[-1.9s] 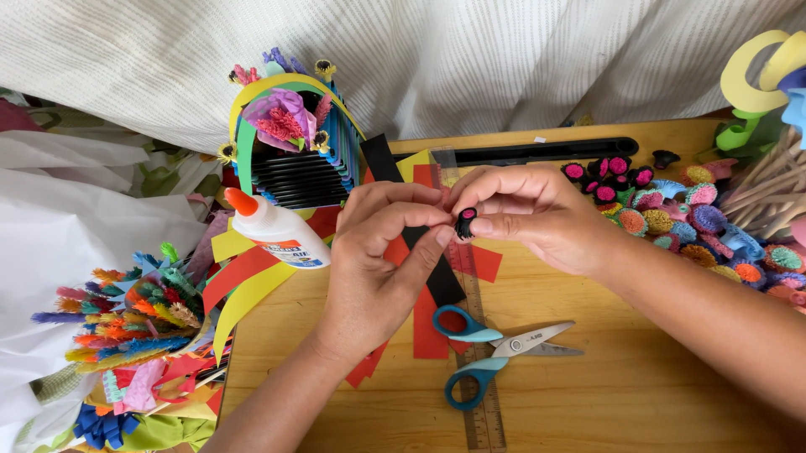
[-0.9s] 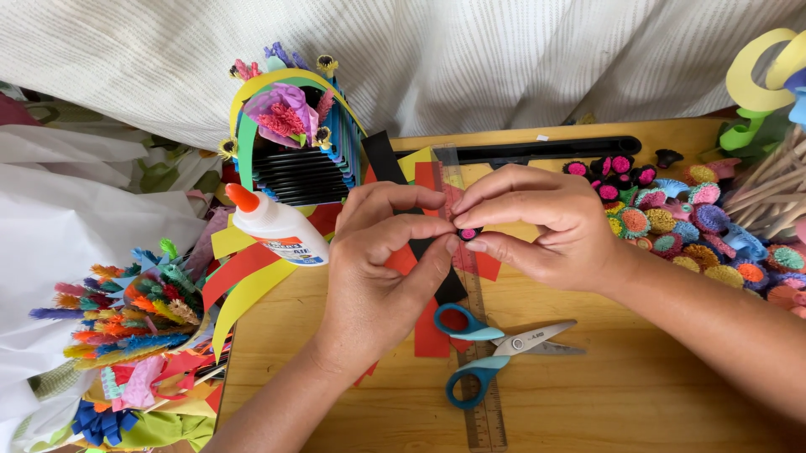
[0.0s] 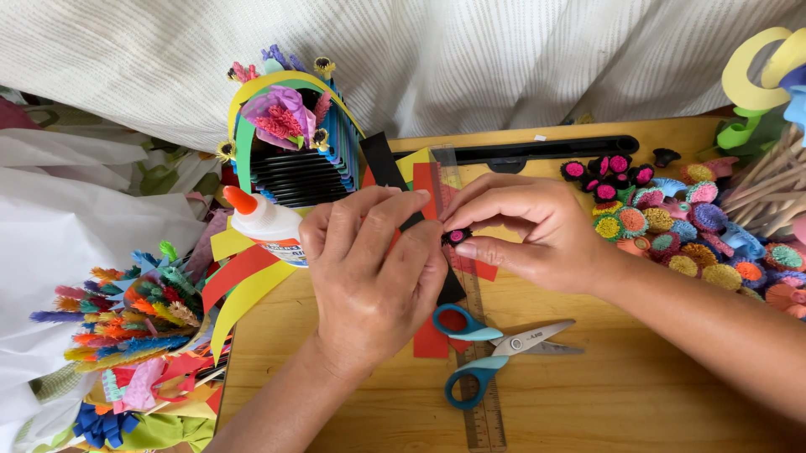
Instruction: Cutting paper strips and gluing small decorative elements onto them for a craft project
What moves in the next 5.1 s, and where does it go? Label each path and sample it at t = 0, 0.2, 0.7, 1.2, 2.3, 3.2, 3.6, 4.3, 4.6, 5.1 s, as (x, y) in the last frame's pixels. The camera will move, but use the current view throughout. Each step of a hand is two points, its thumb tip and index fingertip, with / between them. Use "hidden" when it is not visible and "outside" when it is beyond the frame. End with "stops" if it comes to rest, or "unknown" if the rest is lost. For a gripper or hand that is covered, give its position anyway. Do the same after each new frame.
small black paper flower with pink center: (456, 235) (455, 234) (460, 226) (459, 215) (465, 209) (480, 199) (479, 200) (497, 193) stops
white glue bottle with orange tip: (276, 230) (276, 230) (276, 230) (276, 230) (348, 266) (357, 71) (358, 72) (348, 68) (346, 60) (332, 61)
left hand: (426, 227)/(434, 231) (429, 230)/(437, 235) (449, 228)/(441, 227) (256, 213)/(152, 178) (333, 250)/(352, 224) (387, 85)/(346, 38) (394, 88)/(350, 41) (411, 108)/(314, 35) (400, 101)/(315, 37) (396, 110)/(293, 42)
right hand: (458, 249)/(448, 228) (461, 250)/(450, 228) (464, 237)/(453, 218) (468, 222)/(455, 202) (474, 221)/(460, 200) (494, 203)/(475, 181) (495, 203)/(475, 187) (498, 215)/(496, 181) (499, 215)/(504, 180) (500, 216)/(504, 181)

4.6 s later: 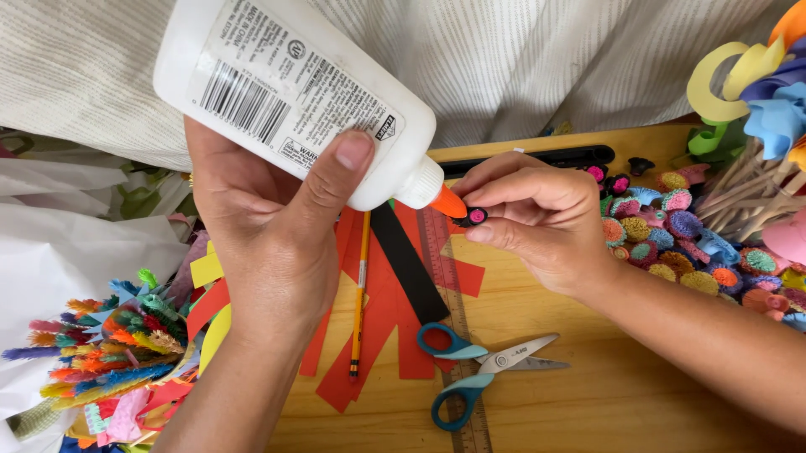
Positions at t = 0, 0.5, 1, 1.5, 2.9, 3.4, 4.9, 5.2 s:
small black paper flower with pink center: (472, 216) (471, 217) (466, 198) (464, 195) (457, 197) (459, 195) (445, 245) (447, 247)
white glue bottle with orange tip: (302, 98) (288, 100) (245, 98) (304, 105) (248, 252) (252, 258) (262, 271) (262, 271)
left hand: (357, 139)/(269, 78) (354, 146)/(246, 84) (315, 129)/(207, 72) (341, 126)/(272, 91) (277, 280)/(270, 262) (277, 286)/(292, 266) (431, 253)/(428, 249) (433, 255)/(430, 255)
right hand: (473, 236)/(475, 203) (474, 237)/(476, 203) (474, 216)/(472, 181) (479, 210)/(470, 176) (472, 204)/(463, 179) (472, 199)/(463, 178) (447, 261)/(443, 234) (449, 262)/(443, 235)

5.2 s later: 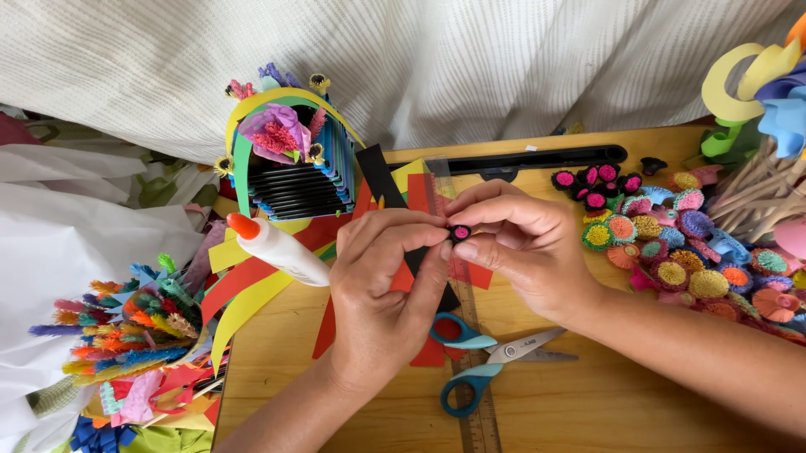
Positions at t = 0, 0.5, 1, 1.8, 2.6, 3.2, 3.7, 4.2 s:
small black paper flower with pink center: (460, 234) (461, 228) (461, 227) (446, 224) (448, 215) (458, 229) (458, 232) (463, 242)
left hand: (447, 241)/(444, 240) (443, 248)/(451, 233) (442, 255)/(453, 230) (436, 236)/(438, 229) (448, 251)/(427, 213) (409, 242)/(423, 231) (414, 255)/(449, 249) (435, 258)/(424, 228)
right hand: (460, 250)/(455, 224) (463, 244)/(461, 218) (462, 249)/(465, 218) (460, 243)/(447, 210) (469, 218)/(457, 198) (475, 227)/(459, 212) (476, 231)/(459, 217) (481, 240)/(461, 224)

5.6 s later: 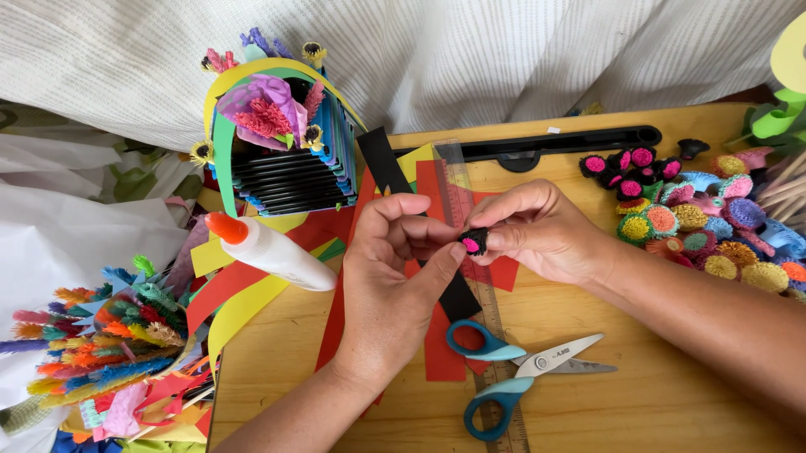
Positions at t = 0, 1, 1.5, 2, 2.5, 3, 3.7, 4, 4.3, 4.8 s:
small black paper flower with pink center: (474, 242) (475, 233) (458, 229) (453, 225) (456, 230) (456, 229) (466, 229) (478, 226) (477, 229) (472, 240)
left hand: (461, 247)/(426, 207) (457, 247)/(429, 204) (455, 244)/(437, 200) (443, 235)/(418, 192) (451, 239)/(427, 195) (455, 245)/(438, 204) (449, 232)/(441, 211) (433, 222)/(441, 248) (439, 230)/(447, 220) (477, 252)/(465, 217)
right hand: (493, 244)/(478, 222) (496, 234)/(475, 212) (478, 235)/(465, 209) (490, 202)/(468, 192) (470, 239)/(463, 222) (475, 234)/(463, 216) (487, 233)/(474, 211) (498, 226)/(484, 207) (499, 228)/(478, 213) (493, 238)/(472, 221)

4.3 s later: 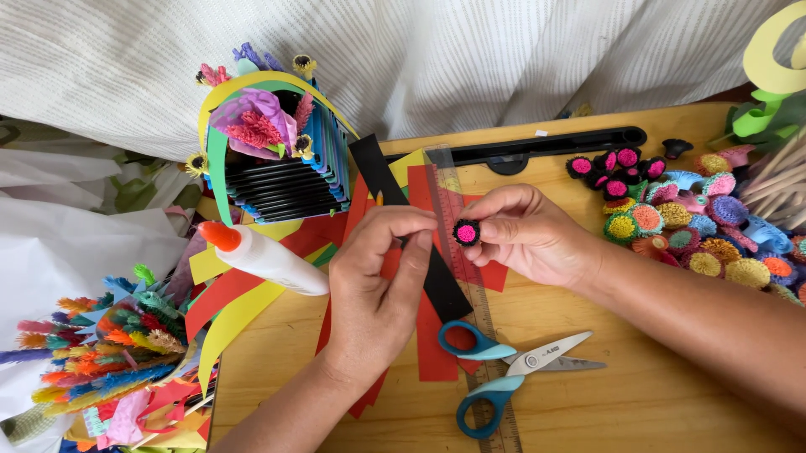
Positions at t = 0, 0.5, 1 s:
small black paper flower with pink center: (466, 233) (460, 244) (463, 249)
left hand: (425, 235)/(432, 225) (463, 256)/(449, 222) (464, 258)/(472, 223)

